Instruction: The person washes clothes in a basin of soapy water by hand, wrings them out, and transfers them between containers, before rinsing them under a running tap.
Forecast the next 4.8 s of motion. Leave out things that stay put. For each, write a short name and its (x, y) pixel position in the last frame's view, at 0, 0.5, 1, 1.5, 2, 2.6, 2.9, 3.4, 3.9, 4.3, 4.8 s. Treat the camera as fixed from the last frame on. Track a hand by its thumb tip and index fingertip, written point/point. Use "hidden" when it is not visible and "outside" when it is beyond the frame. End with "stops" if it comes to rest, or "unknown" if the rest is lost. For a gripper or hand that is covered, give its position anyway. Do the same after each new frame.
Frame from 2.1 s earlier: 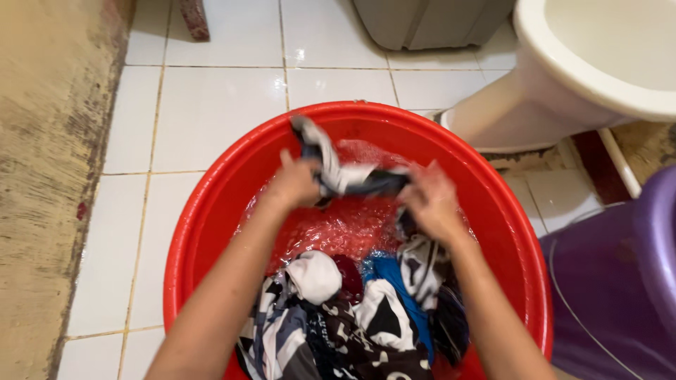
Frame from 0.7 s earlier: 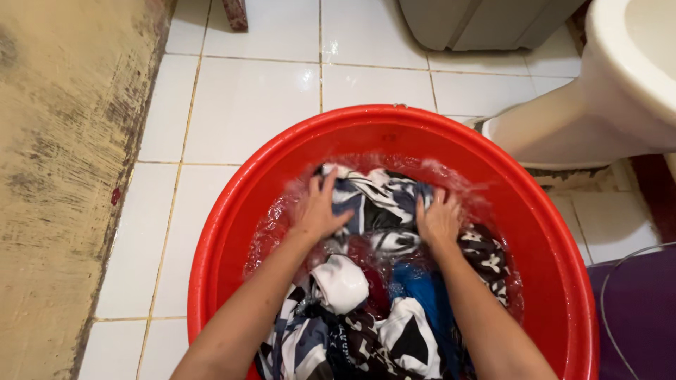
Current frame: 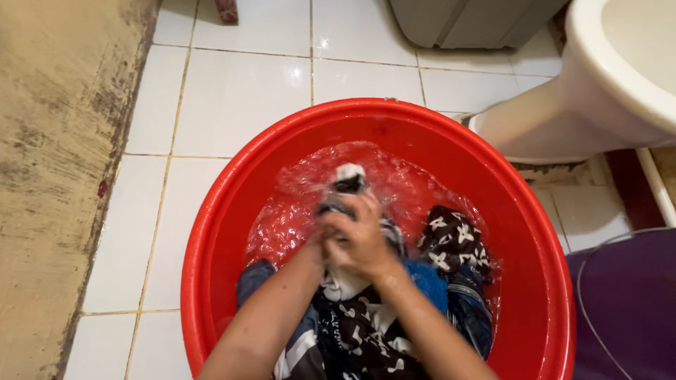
white, black and grey patterned garment: (351, 201) (379, 180) (347, 212) (374, 184) (450, 200) (431, 196) (438, 207) (426, 253) (478, 232) outside outside
dark brown garment with white flower motifs: (454, 243) (454, 243) (454, 243) (454, 243) (454, 243) (454, 243) (454, 243) (454, 243) (454, 243) (454, 243) (427, 219)
left hand: (328, 187)/(364, 185) (337, 160)/(345, 173) (329, 238)/(311, 213) (350, 252)/(333, 177) (466, 223)/(453, 165) (391, 173)/(413, 171) (440, 212)/(446, 204) (450, 313)/(444, 313) (479, 262)/(477, 210) outside (390, 202)/(391, 183)
right hand: (330, 235)/(329, 220) (422, 158)/(439, 148) (383, 234)/(393, 204) (402, 203)/(384, 168) (489, 228)/(449, 192) (489, 189)/(462, 167) (463, 189)/(437, 182) (415, 247)/(411, 246) (531, 213)/(513, 201) (543, 258)/(504, 226) (448, 230)/(463, 216)

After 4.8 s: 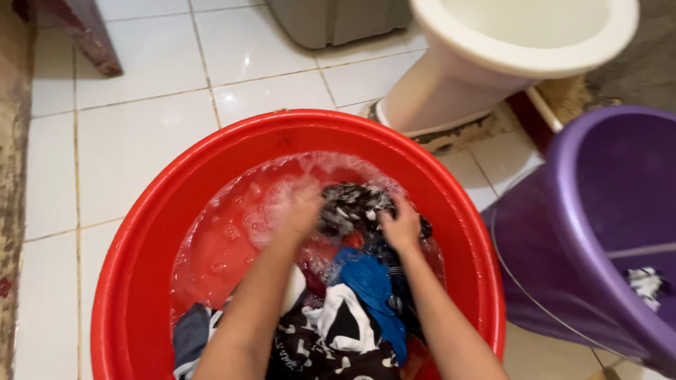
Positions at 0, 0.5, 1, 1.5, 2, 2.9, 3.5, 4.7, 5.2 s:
dark brown garment with white flower motifs: (354, 209) (291, 213) (268, 193) (292, 212) (258, 210) (301, 214) (271, 207) (323, 193) (351, 250)
left hand: (319, 202)/(316, 183) (259, 218)/(259, 205) (267, 188)/(289, 185) (281, 237)/(285, 221) (217, 216)/(244, 198) (253, 215)/(239, 194) (286, 257)/(260, 194) (302, 174)/(304, 168) (382, 287)/(385, 282)
right hand: (382, 212)/(394, 194) (323, 226)/(319, 208) (250, 210)/(265, 190) (325, 246)/(326, 220) (268, 193)/(267, 188) (359, 215)/(363, 167) (295, 207)/(290, 189) (352, 162)/(337, 164) (331, 238)/(338, 243)

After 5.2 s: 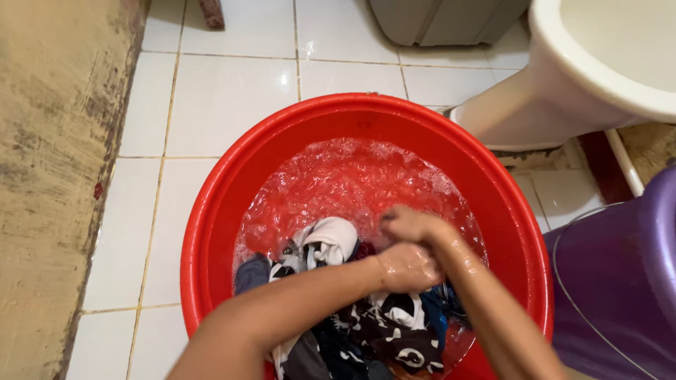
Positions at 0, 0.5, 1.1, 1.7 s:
dark brown garment with white flower motifs: (407, 241) (528, 175) hidden hidden
white garment with dark grey panels: (327, 241) (327, 241) (342, 222) (353, 208)
left hand: (429, 282)/(433, 278) (507, 154)/(510, 138) (412, 139)/(419, 144) (334, 224)/(328, 217)
right hand: (386, 226)/(390, 233) (556, 182)/(513, 161) (326, 232)/(325, 221) (393, 198)/(374, 202)

